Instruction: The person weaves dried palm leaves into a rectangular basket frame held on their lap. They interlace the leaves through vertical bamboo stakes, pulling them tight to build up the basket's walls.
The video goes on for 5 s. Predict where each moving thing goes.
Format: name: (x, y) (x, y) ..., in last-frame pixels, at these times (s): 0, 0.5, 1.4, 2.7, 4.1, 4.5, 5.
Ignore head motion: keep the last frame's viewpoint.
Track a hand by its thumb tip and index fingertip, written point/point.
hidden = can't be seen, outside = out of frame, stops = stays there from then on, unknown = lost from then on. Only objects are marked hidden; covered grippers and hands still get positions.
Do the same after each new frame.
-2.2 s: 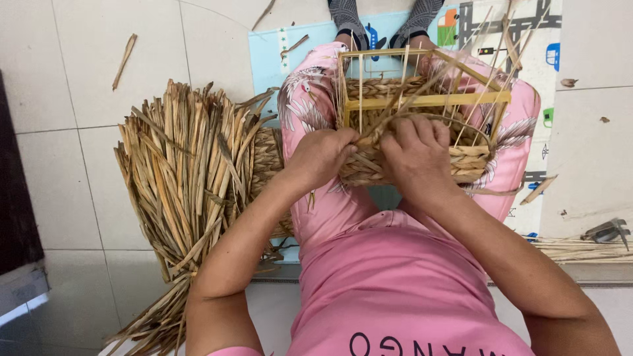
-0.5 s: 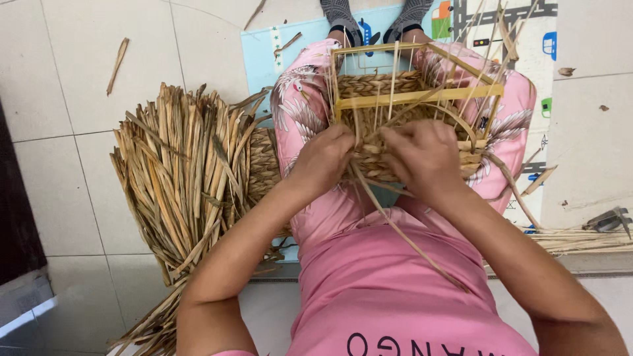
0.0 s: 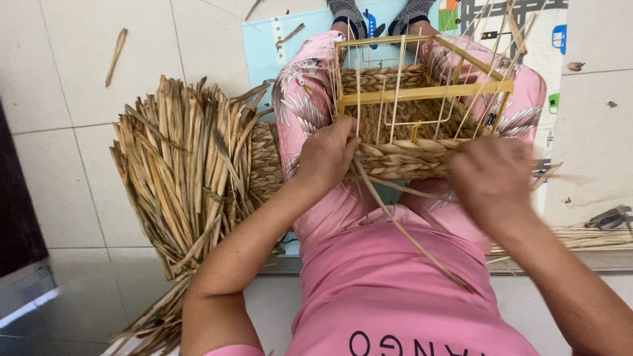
left hand: (359, 139)/(352, 129) (358, 138)/(354, 125) (357, 139)/(351, 128) (378, 141)/(381, 137) (381, 137)/(384, 130) (379, 150)/(390, 139) (383, 144)/(384, 135)
right hand: (453, 166)/(452, 161) (405, 160)/(405, 154) (442, 188)/(434, 172) (400, 148)/(399, 137) (417, 157)/(417, 152) (417, 151)/(421, 149) (407, 153)/(409, 138)

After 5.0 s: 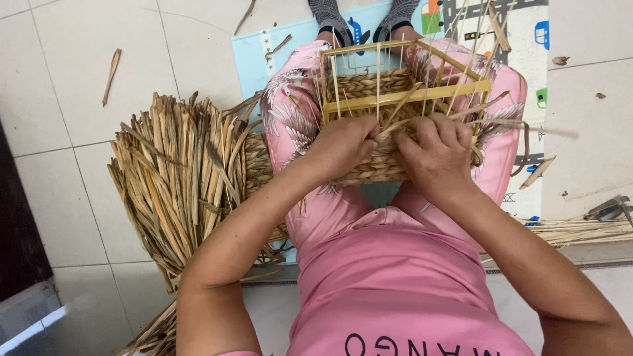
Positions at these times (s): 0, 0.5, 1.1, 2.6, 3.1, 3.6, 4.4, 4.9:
left hand: (373, 145)/(374, 136) (376, 147)/(377, 140) (381, 142)/(378, 137) (382, 145)/(384, 136) (385, 142)/(386, 135) (389, 146)/(385, 139) (389, 140)/(394, 132) (384, 145)/(378, 135)
right hand: (397, 153)/(398, 138) (398, 163)/(396, 143) (422, 138)/(407, 146) (576, 139)/(590, 124) (381, 176)/(400, 167) (424, 142)/(434, 132) (398, 171)/(402, 165) (386, 143)/(394, 140)

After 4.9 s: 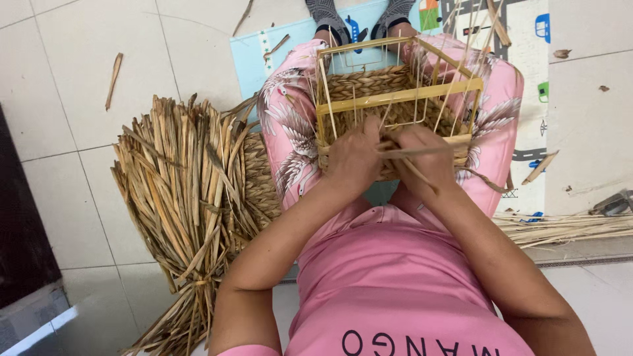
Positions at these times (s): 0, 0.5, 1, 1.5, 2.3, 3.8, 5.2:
left hand: (379, 143)/(373, 134) (376, 146)/(373, 137) (379, 138)/(379, 135) (382, 135)/(376, 127) (375, 136)/(371, 125) (402, 138)/(405, 134) (398, 137)/(403, 126)
right hand: (381, 141)/(388, 138) (387, 133)/(393, 132) (397, 130)/(397, 133) (406, 131)/(407, 132) (449, 133)/(457, 135) (563, 139)/(563, 126) (420, 136)/(418, 137)

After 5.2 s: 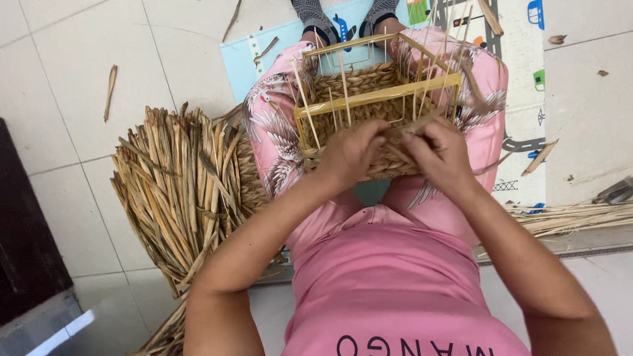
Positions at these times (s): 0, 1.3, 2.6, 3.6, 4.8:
woven basket on rectangular frame: (380, 105) (370, 107) (366, 107) (367, 106) (370, 110)
left hand: (385, 139)/(389, 128) (386, 136)/(381, 130) (401, 138)/(394, 131) (402, 135)/(402, 134) (192, 159)/(190, 164)
right hand: (407, 137)/(405, 138) (520, 110)/(527, 109) (422, 118)/(421, 112) (423, 133)/(421, 123) (396, 154)/(402, 147)

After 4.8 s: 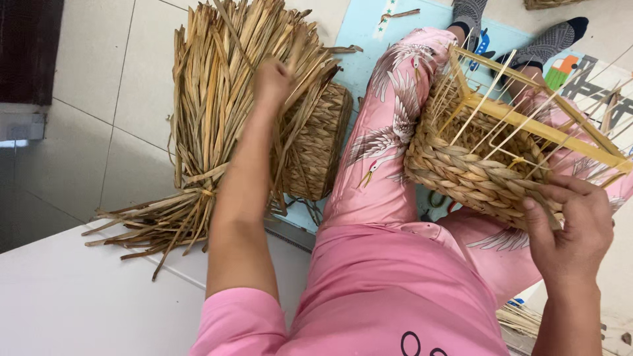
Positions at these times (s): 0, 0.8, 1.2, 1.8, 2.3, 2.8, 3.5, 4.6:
woven basket on rectangular frame: (509, 143) (513, 139) (515, 142) (515, 142) (517, 148) (517, 146) (529, 145) (509, 145)
dried palm leaf strip: (295, 54) (436, 168) (518, 198) (549, 225) (556, 208) (562, 201) (621, 209) hidden
left hand: (292, 75)/(287, 77) (420, 149)/(427, 150) (383, 114)/(399, 111) (548, 223)/(545, 219) (534, 196)/(533, 192) (536, 186)/(544, 168) (549, 194)/(551, 187) (562, 187)/(560, 179)
right hand: (530, 200)/(544, 198) (484, 212)/(490, 205) (589, 261)/(606, 246) (547, 237)/(564, 217) (570, 212)/(580, 197) (558, 217)/(568, 203) (602, 214)/(605, 214) (568, 220)/(573, 220)

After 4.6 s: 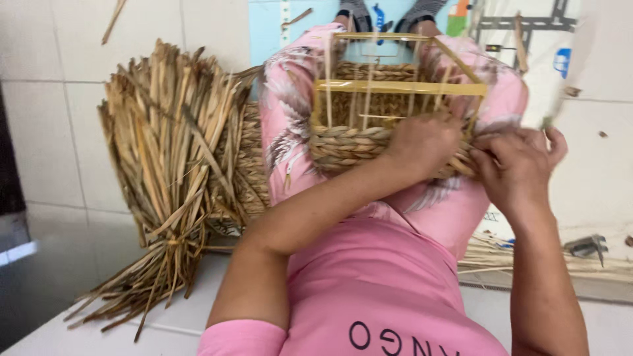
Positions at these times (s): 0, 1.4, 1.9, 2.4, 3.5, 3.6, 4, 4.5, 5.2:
dried palm leaf strip: hidden (288, 147) (360, 138) (474, 152) (479, 147) (523, 153) (521, 154) (521, 157) (515, 127)
left hand: (452, 129)/(450, 121) (310, 161)/(311, 157) (245, 126)/(249, 120) (372, 142)/(368, 136) (449, 133)/(449, 123) (451, 134)/(457, 118) (446, 141)/(452, 136) (458, 146)/(457, 135) (460, 141)/(454, 135)
right hand: (475, 155)/(478, 154) (336, 202)/(332, 171) (519, 171)/(516, 170) (552, 166)/(590, 139) (460, 148)/(462, 138) (460, 152)/(471, 144) (467, 144)/(476, 147) (443, 174)/(463, 159) (483, 158)/(498, 151)

